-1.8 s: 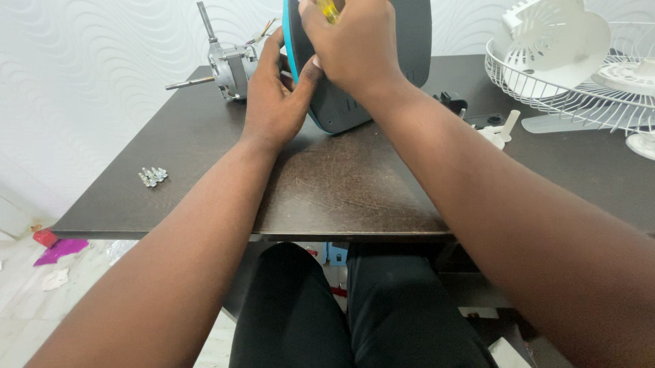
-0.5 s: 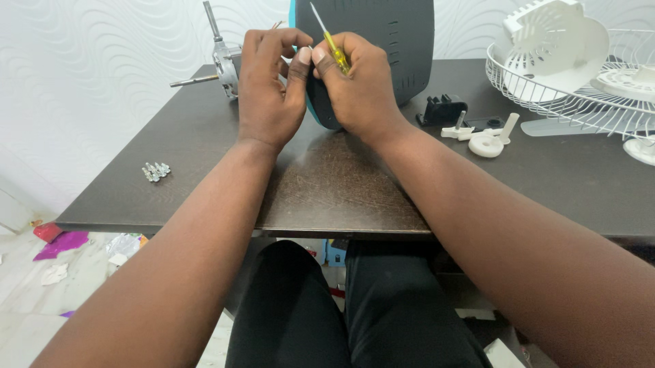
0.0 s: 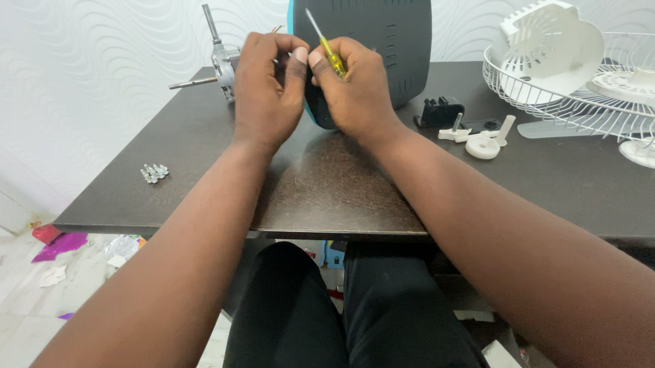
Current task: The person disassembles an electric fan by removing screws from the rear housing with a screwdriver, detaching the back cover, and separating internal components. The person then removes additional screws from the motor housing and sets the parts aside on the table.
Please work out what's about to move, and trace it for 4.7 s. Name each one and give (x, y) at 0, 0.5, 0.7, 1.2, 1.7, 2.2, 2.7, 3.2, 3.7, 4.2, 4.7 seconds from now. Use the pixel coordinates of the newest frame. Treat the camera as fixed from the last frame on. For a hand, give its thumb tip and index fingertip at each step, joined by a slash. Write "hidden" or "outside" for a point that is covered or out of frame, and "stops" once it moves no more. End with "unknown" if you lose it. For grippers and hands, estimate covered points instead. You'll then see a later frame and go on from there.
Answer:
yellow screwdriver: (326, 48) (299, 70) (294, 76) (270, 125) (267, 142) (254, 147) (239, 159) (231, 165) (223, 169) stops
small silver screw: hidden hidden hidden hidden hidden (203, 155) (198, 154) (187, 157) hidden hidden hidden
left hand: (303, 51)/(300, 50) (241, 116)/(237, 118) (234, 136)/(230, 134) (227, 146)/(221, 145) (199, 153)/(189, 154) (206, 166)/(187, 177) (205, 162)/(172, 184) (190, 165)/(162, 189) (177, 167)/(153, 194) (174, 171)/(148, 197) (172, 173)/(152, 202)
right hand: (311, 53)/(311, 65) (285, 78)/(294, 89) (280, 87)/(287, 97) (274, 134)/(271, 126) (272, 143)/(268, 137) (252, 155)/(259, 140) (245, 171)/(243, 158) (234, 179)/(232, 163) (225, 184)/(223, 168) (223, 185)/(217, 168) (221, 185)/(217, 168)

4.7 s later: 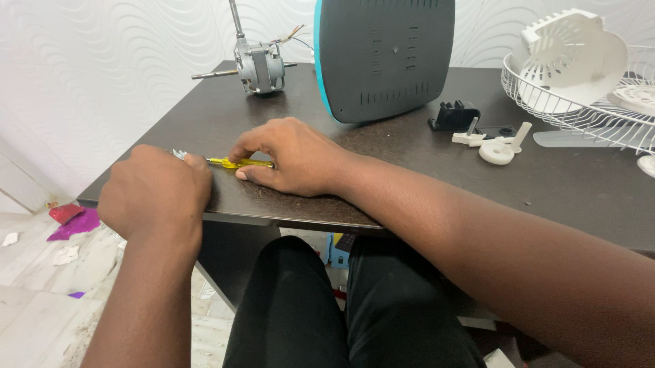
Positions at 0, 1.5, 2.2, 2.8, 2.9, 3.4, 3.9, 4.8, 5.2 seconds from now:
yellow screwdriver: (237, 163) (353, 145) stops
dark gray vented base cover: (389, 49) (395, 43) (360, 50) (357, 48) (356, 48) (356, 47) (353, 44) (357, 42) (360, 40)
teal fan base housing: (318, 52) (333, 35) hidden hidden hidden hidden hidden hidden (400, 101)
left hand: (191, 162)/(170, 190) (340, 61)/(298, 48) (297, 61)/(285, 45) (283, 55)/(266, 50) (283, 52)/(267, 49) (305, 52)/(267, 57) (307, 52)/(270, 59) (296, 45)/(269, 54) (297, 42)/(270, 48)
right hand: (239, 177)/(236, 160) (385, 110)/(391, 109) (410, 38)/(440, 12) (410, 46)/(443, 18) (407, 49)/(442, 19) (396, 58)/(446, 17) (392, 56)/(444, 22) (405, 46)/(443, 20) (412, 38)/(451, 10)

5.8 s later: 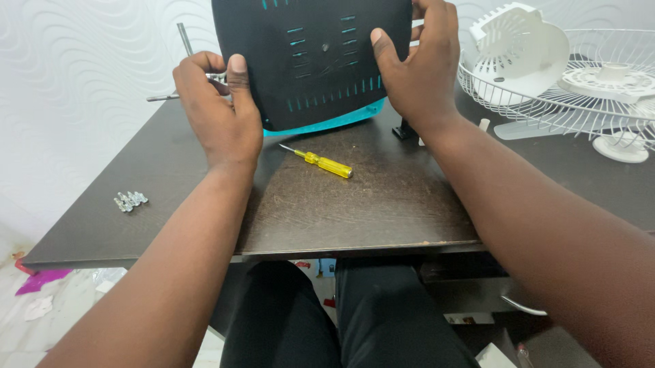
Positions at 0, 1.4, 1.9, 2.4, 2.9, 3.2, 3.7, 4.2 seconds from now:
dark gray vented base cover: (320, 47) (380, 27) (451, 34) (511, 32) (561, 28) (592, 25) (648, 24) outside
left hand: (240, 57)/(223, 67) (310, 69)/(289, 58) (369, 69)/(352, 51) (419, 62)/(420, 50) (471, 59)/(470, 35) (508, 60)/(511, 31) (547, 54)/(575, 27) (577, 82)/(596, 49)
right hand: (381, 38)/(406, 8) outside outside outside (611, 20)/(597, 13) (646, 27)/(643, 21) outside outside

